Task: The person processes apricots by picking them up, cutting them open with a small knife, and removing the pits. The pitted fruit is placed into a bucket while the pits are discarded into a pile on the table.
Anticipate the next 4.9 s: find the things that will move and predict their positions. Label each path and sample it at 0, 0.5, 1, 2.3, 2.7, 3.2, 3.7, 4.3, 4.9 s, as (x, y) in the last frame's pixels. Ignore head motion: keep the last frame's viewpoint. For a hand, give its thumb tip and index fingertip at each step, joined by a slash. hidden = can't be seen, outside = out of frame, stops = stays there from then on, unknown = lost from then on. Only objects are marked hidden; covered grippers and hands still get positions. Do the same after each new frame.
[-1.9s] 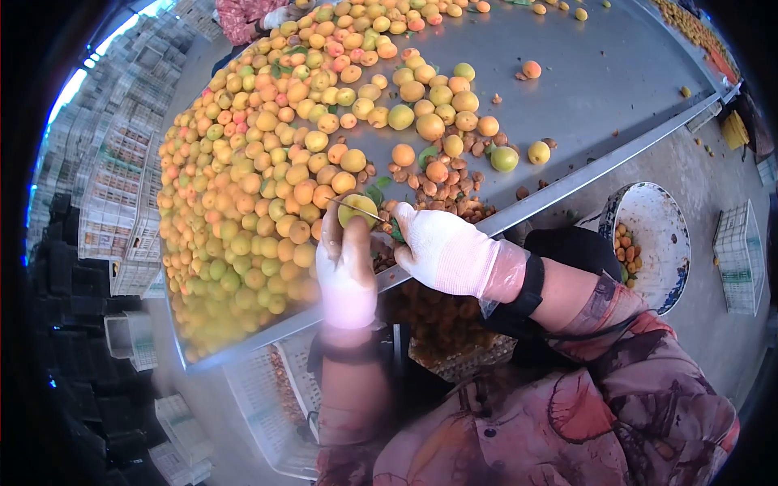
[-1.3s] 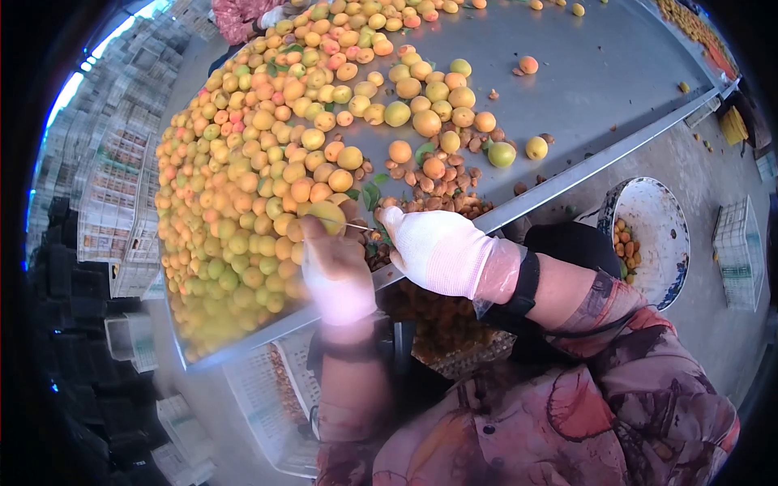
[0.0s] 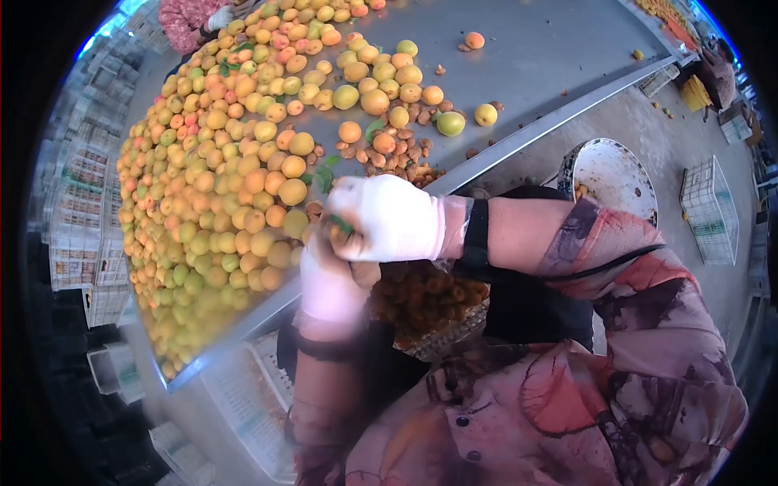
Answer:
curved knife with green handle: (333, 220) (361, 134) (367, 101) (325, 138) (322, 144) (374, 110) (291, 239) (322, 199) (336, 193)
yellow-green apricot: hidden (330, 233) (351, 226) (358, 246) (354, 244) (350, 234) (333, 223) (313, 211) (348, 226)
left hand: (323, 217)/(346, 216) (313, 212)/(339, 213) (324, 197)/(350, 201) (333, 206)/(344, 201) (337, 202)/(343, 212) (314, 202)/(355, 198) (318, 216)/(335, 207) (282, 192)/(312, 184) (372, 214)/(338, 197)
right hand: (341, 238)/(334, 212) (347, 176)/(333, 172) (342, 123)/(329, 123) (314, 166)/(302, 166) (302, 174)/(293, 173) (333, 125)/(358, 152) (269, 238)/(285, 232) (322, 214)/(325, 191) (349, 203)/(352, 180)

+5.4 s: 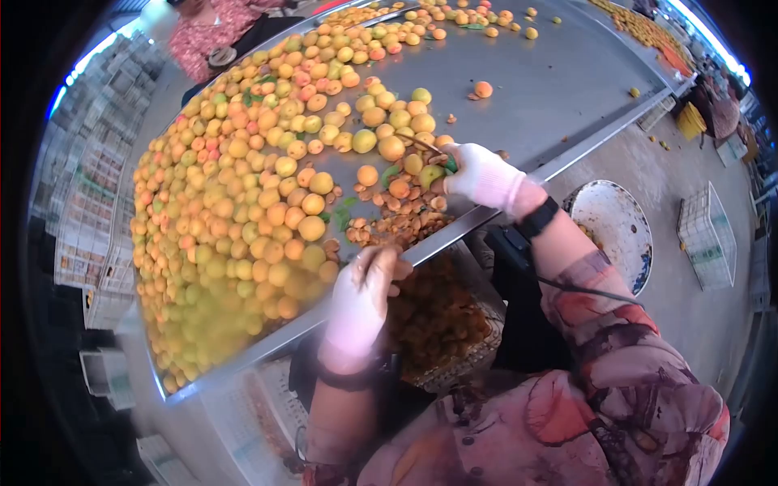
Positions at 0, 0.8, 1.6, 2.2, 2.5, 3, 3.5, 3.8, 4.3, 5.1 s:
curved knife with green handle: (440, 156) (470, 154) (368, 205) (362, 227) (364, 226) (367, 231) (354, 229) (360, 239) (362, 238) (353, 245)
yellow apricot: hidden (198, 307) (336, 226) (328, 230) (330, 231) (335, 238) (323, 233) stops
left hand: (391, 251)/(400, 253) (207, 304)/(194, 299) (331, 234)/(336, 206) (318, 235)/(325, 214) (320, 233)/(328, 214) (331, 238)/(341, 223) (319, 237)/(336, 221) (295, 236)/(322, 221) (333, 236)/(319, 218) (314, 234)/(338, 223)
right hand: (442, 183)/(439, 163) (482, 171)/(480, 155) (361, 237)/(349, 199) (363, 248)/(365, 236) (366, 244)/(364, 231) (364, 251)/(357, 233) (364, 263)/(351, 261) (370, 256)/(360, 237) (372, 255)/(371, 232) (365, 259)/(368, 236)

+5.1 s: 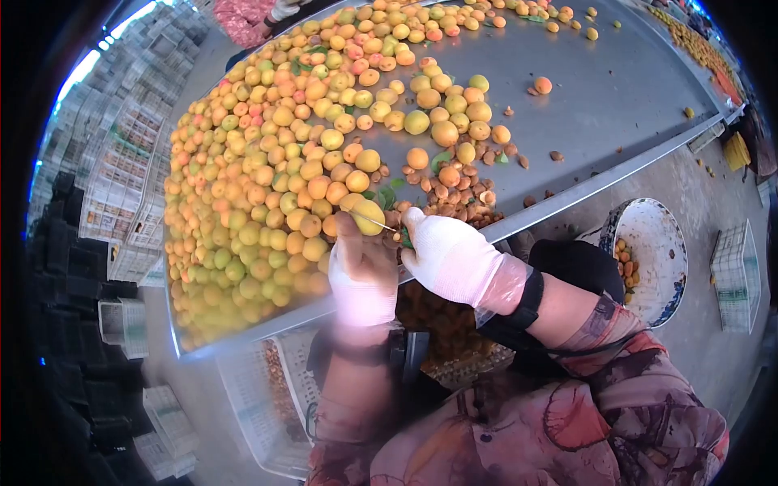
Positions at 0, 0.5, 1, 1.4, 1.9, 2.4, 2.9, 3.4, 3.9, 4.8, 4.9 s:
curved knife with green handle: (396, 231) (406, 191) (391, 228) (404, 243) (405, 263) (401, 294) (436, 250) (469, 165) (428, 180) (474, 139) (476, 131)
yellow apricot: (367, 217) (390, 226) hidden hidden hidden hidden (391, 283) (413, 271) (405, 261) (390, 242) (375, 241)
left hand: (358, 217)/(384, 208) (371, 223)/(381, 211) (410, 260)/(388, 228) (422, 274)/(413, 247) (423, 270)/(410, 250) (435, 288)/(429, 272) (362, 246)/(399, 270) (411, 252)/(409, 246) (406, 239)/(409, 229) (351, 220)/(394, 223) (333, 218)/(382, 221)
right hand: (407, 248)/(413, 224) (393, 210)/(399, 195) (390, 240)/(404, 228) (399, 254)/(409, 237) (395, 269)/(410, 259) (401, 296)/(403, 279) (424, 261)/(423, 264) (435, 167)/(426, 198) (399, 203)/(394, 188) (444, 139)/(435, 169) (448, 131)/(439, 161)

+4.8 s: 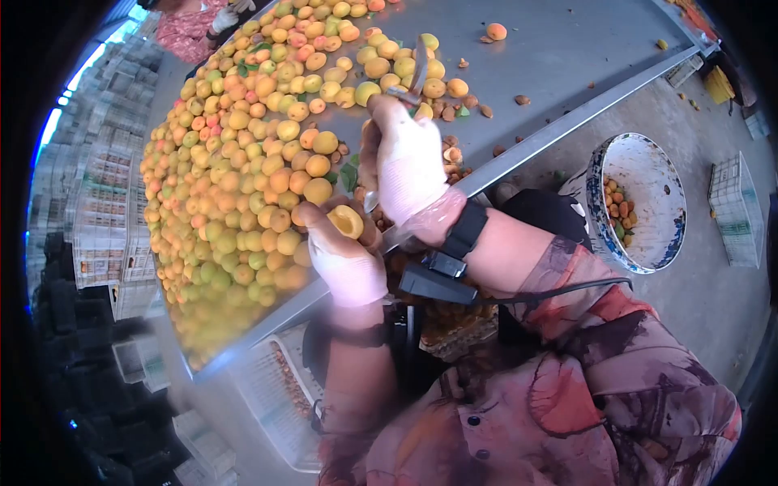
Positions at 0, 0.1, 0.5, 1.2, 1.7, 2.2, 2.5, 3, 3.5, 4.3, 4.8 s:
curved knife with green handle: (410, 94) (410, 85) (412, 81) (371, 134) (344, 179) (340, 179) (342, 201) (345, 202) (350, 208) (356, 207) (362, 215)
yellow apricot: (345, 221) (330, 224) hidden hidden hidden hidden hidden hidden hidden hidden hidden
yellow-orange apricot: hidden hidden hidden hidden hidden (275, 218) (312, 216) (311, 228) (322, 224) (309, 216) (326, 216)
left hand: (298, 207)/(347, 200) (282, 209)/(334, 201) (416, 300)/(411, 290) (268, 280)/(267, 274) (306, 236)/(279, 229) (282, 226)/(273, 213) (295, 236)/(296, 199) (274, 239)/(305, 200) (303, 231)/(320, 198) (278, 232)/(308, 192) (317, 227)/(314, 189)
right hand: (377, 101)/(374, 135) (379, 92)/(376, 126) (390, 106)/(396, 130) (370, 160)/(376, 148) (345, 203)/(353, 187) (343, 209)/(353, 196) (350, 232)/(348, 210) (350, 227)/(351, 213) (357, 231)/(362, 211) (367, 245)/(359, 234) (375, 239)/(373, 219)

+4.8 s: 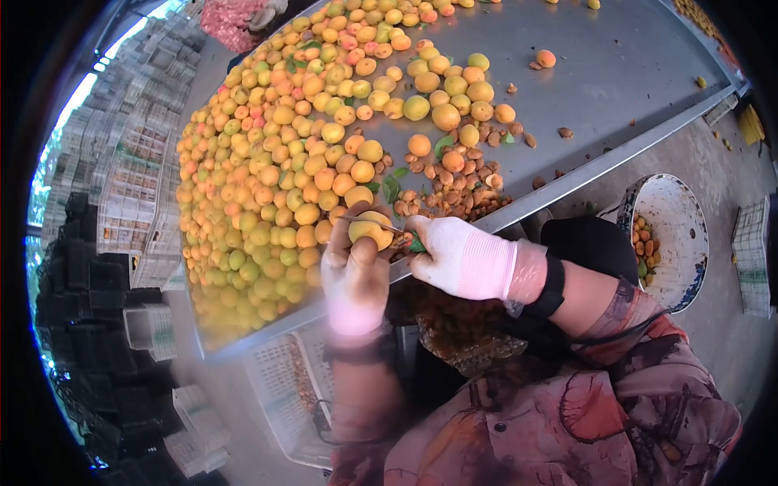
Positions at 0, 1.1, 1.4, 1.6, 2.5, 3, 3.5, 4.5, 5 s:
curved knife with green handle: (404, 232) (395, 234) (395, 239) (400, 235) (393, 241) (392, 206) (401, 193) (434, 120) (423, 167)
yellow-orange apricot: (371, 231) (368, 222) (365, 224) (368, 222) (351, 229) (374, 245) (395, 260) (400, 250) (403, 248)
left hand: (363, 241)/(360, 201) (367, 221)/(366, 198) (369, 227)/(364, 210) (357, 220)/(367, 206) (325, 228)/(346, 208) (389, 229)/(376, 212) (368, 236)/(398, 235) (390, 239)/(400, 225) (352, 228)/(400, 215)
right hand: (413, 258)/(414, 238) (403, 262)/(411, 242) (407, 261)/(416, 241) (409, 259)/(419, 239) (413, 263)/(421, 242) (389, 221)/(404, 218) (390, 217)/(389, 220) (403, 156)/(387, 151) (386, 179)/(383, 178)

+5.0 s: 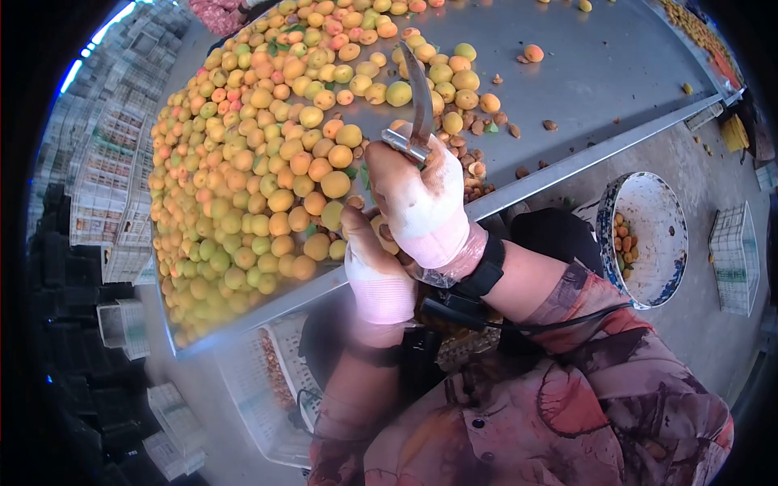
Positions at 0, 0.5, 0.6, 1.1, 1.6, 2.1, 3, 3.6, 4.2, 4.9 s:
curved knife with green handle: (413, 145) (437, 112) (430, 112) (375, 133) (375, 155) (373, 157) (358, 205) (365, 202) (363, 201) (367, 213)
yellow-orange apricot: (385, 233) (384, 233) (386, 230) (347, 196) (352, 216) hidden hidden hidden hidden hidden
orange apricot: hidden hidden hidden hidden hidden (301, 262) (327, 222) (346, 213) (321, 207) (329, 211)
left hand: (332, 211)/(381, 200) (372, 209)/(372, 202) (359, 201)/(378, 198) (356, 205)/(341, 172) (350, 230)/(340, 193) (315, 263)/(292, 251) (307, 225)/(321, 194) (337, 214)/(341, 190) (289, 215)/(321, 180) (347, 220)/(300, 185)
right hand: (374, 155)/(370, 155) (411, 117)/(413, 148) (404, 117)/(403, 151) (355, 152)/(362, 152) (371, 178)/(377, 163) (374, 177)/(387, 151) (365, 228)/(371, 211) (376, 226)/(380, 202) (370, 235)/(364, 233) (386, 233)/(387, 205)

